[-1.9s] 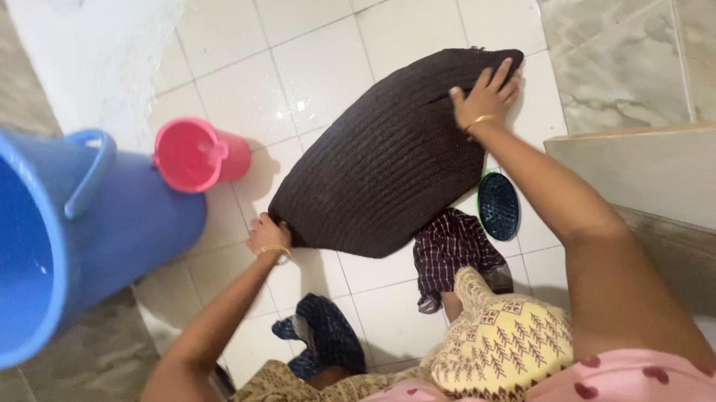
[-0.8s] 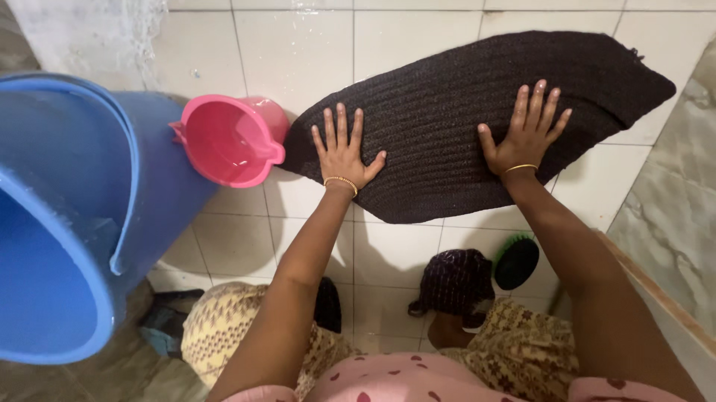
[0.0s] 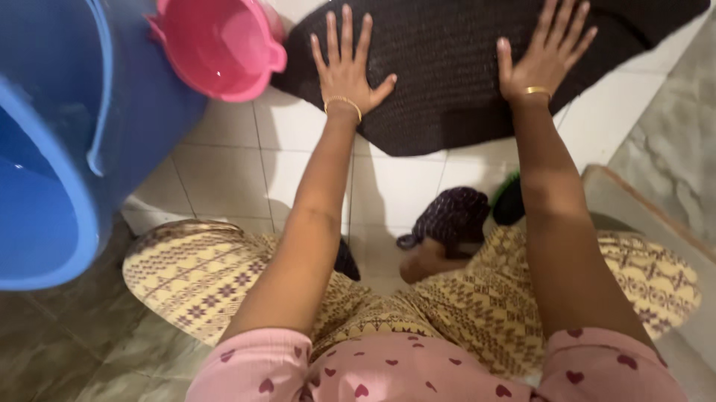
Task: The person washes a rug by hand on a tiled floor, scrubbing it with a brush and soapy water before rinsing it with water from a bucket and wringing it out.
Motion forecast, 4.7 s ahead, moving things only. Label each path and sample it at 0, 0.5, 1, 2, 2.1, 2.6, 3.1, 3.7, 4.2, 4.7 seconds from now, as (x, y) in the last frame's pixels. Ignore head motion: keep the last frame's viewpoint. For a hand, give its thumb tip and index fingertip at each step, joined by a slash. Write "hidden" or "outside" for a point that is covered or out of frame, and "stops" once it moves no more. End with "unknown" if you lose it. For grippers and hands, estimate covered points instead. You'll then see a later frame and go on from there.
dark brown ribbed rug: (470, 56) (479, 64) (461, 75) (472, 83) (468, 88) (469, 77) (475, 74) (476, 75) (473, 73) (461, 69)
dark blue and green scrub brush: (508, 201) (526, 162) (550, 111) (535, 76) (518, 79) (574, 38) (534, 11) outside (543, 14) (537, 69)
left hand: (394, 76)/(365, 13) (378, 116)/(358, 55) (377, 163)/(350, 116) (379, 177)/(333, 115) (377, 178)/(331, 115) (377, 177)/(329, 111) (378, 175)/(330, 108) (380, 177)/(331, 109) (377, 175)/(333, 103) (358, 155)/(326, 76)
right hand: (501, 36)/outside (548, 130)/(604, 142) (521, 106)/(593, 101) (496, 102)/(539, 75) (483, 90)/(542, 68) (534, 50)/(605, 9) (503, 34)/outside (470, 23)/outside (491, 44)/outside (513, 86)/(547, 50)

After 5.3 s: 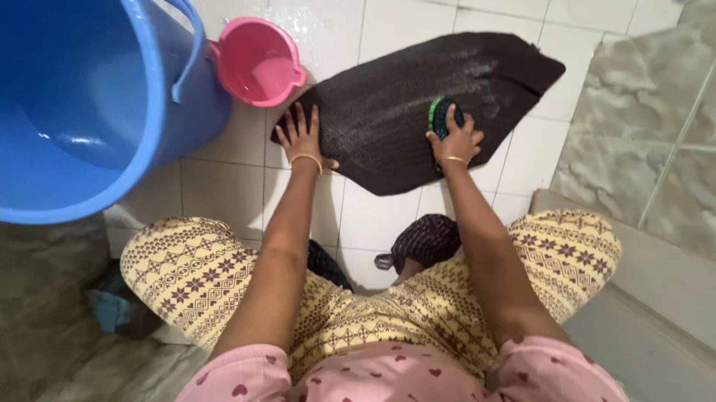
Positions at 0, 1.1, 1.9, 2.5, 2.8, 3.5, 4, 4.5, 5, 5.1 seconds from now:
dark brown ribbed rug: (411, 112) (416, 112) (419, 113) (419, 111) (423, 107) (427, 106) (421, 106) stops
dark blue and green scrub brush: (445, 118) (354, 147) (348, 144) (352, 120) (316, 116) (395, 121) (385, 71) (364, 40) (365, 81) (341, 67)
left hand: (336, 168)/(313, 106) (359, 182)/(354, 154) (353, 168)/(344, 134) (357, 145)/(346, 112) (347, 130)/(320, 98) (410, 147)/(403, 108) (408, 93)/(391, 55) (391, 63)/(367, 28) (373, 108)/(371, 68) (364, 90)/(349, 50)
right hand: (416, 133)/(438, 103) (411, 177)/(445, 142) (409, 176)/(441, 141) (408, 175)/(442, 139) stops

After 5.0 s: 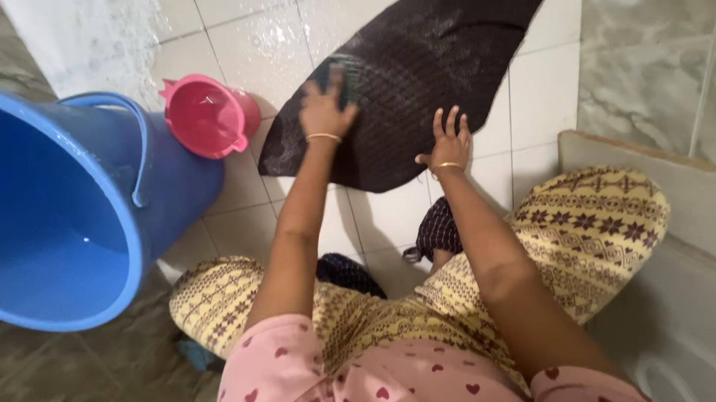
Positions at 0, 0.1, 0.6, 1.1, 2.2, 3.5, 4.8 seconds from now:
dark blue and green scrub brush: (335, 82) (305, 78) (316, 108) (356, 168) (401, 172) (389, 139) (379, 168)
left hand: (352, 106)/(335, 66) (336, 92)/(306, 58) (345, 134)/(327, 93) (365, 192)/(352, 153) (411, 192)/(393, 152) (404, 155)/(382, 118) (395, 190)/(375, 155)
right hand: (415, 158)/(440, 104) (416, 159)/(441, 106) (417, 156)/(442, 102) (423, 154)/(440, 97) (430, 149)/(446, 90) stops

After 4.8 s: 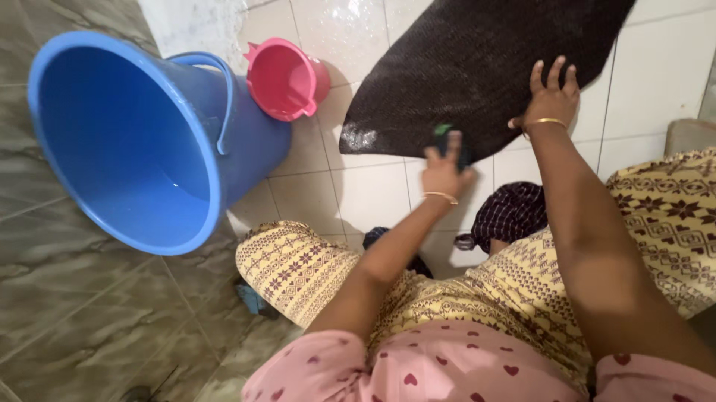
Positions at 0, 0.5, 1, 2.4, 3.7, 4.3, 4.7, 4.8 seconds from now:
dark brown ribbed rug: (483, 65) (492, 68) (485, 68) (477, 83) (477, 83) (476, 73) (477, 64) (484, 58)
dark blue and green scrub brush: (450, 146) (344, 152) (401, 133) (397, 162) outside outside (408, 98) (436, 47)
left hand: (464, 172)/(446, 132) (370, 160)/(339, 133) (414, 162)/(397, 124) (421, 176)/(394, 138) (422, 124)/(370, 176) stops
right hand: (507, 128)/(538, 62) (510, 128)/(542, 62) (507, 126)/(538, 60) (516, 134)/(519, 77) (520, 20)/outside (499, 1)/outside (426, 116)/(402, 98) (443, 73)/(429, 41)

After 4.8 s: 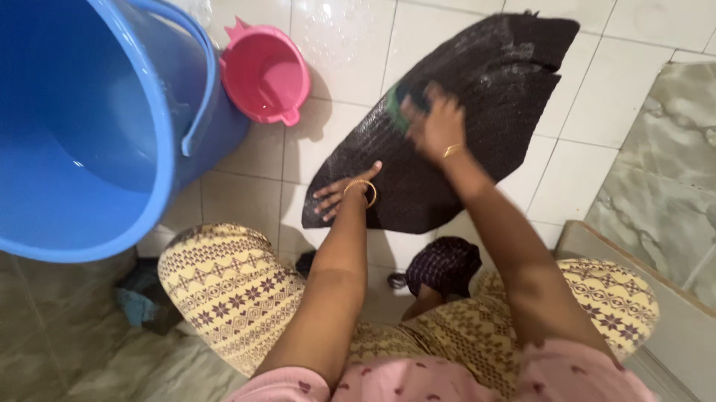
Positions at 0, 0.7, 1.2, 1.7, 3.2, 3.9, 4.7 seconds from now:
dark brown ribbed rug: (445, 127) (433, 128) (432, 135) (432, 139) (433, 129) stops
dark blue and green scrub brush: (412, 105) (472, 92) (438, 175) (487, 147) (547, 45) (492, 60) (577, 38)
right hand: (412, 130)/(408, 98) (466, 117)/(465, 90) (437, 200)/(445, 166) (469, 175)/(487, 141) (530, 67)/(558, 34) (496, 66)/(526, 46) (533, 53)/(557, 43)

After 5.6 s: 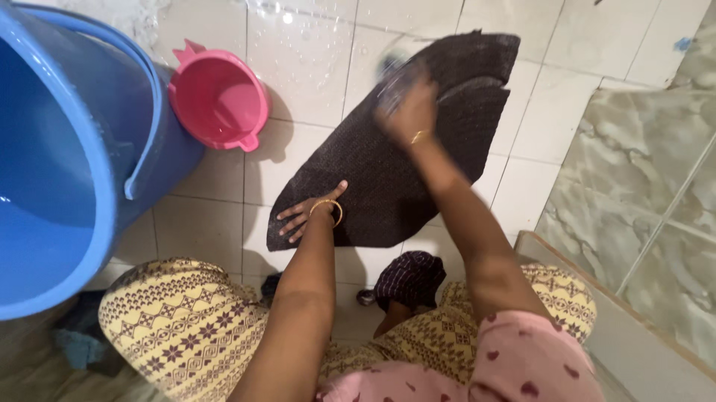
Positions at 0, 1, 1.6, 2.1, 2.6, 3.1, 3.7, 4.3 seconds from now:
dark blue and green scrub brush: (395, 74) (399, 89) (478, 48) (502, 57) (489, 74) (484, 74) (378, 122) (360, 156)
right hand: (392, 112)/(414, 72) (388, 116)/(405, 75) (443, 74)/(492, 52) (470, 80)/(502, 59) (462, 95)/(493, 72) (449, 80)/(481, 53) (386, 145)/(401, 101) (350, 186)/(349, 154)

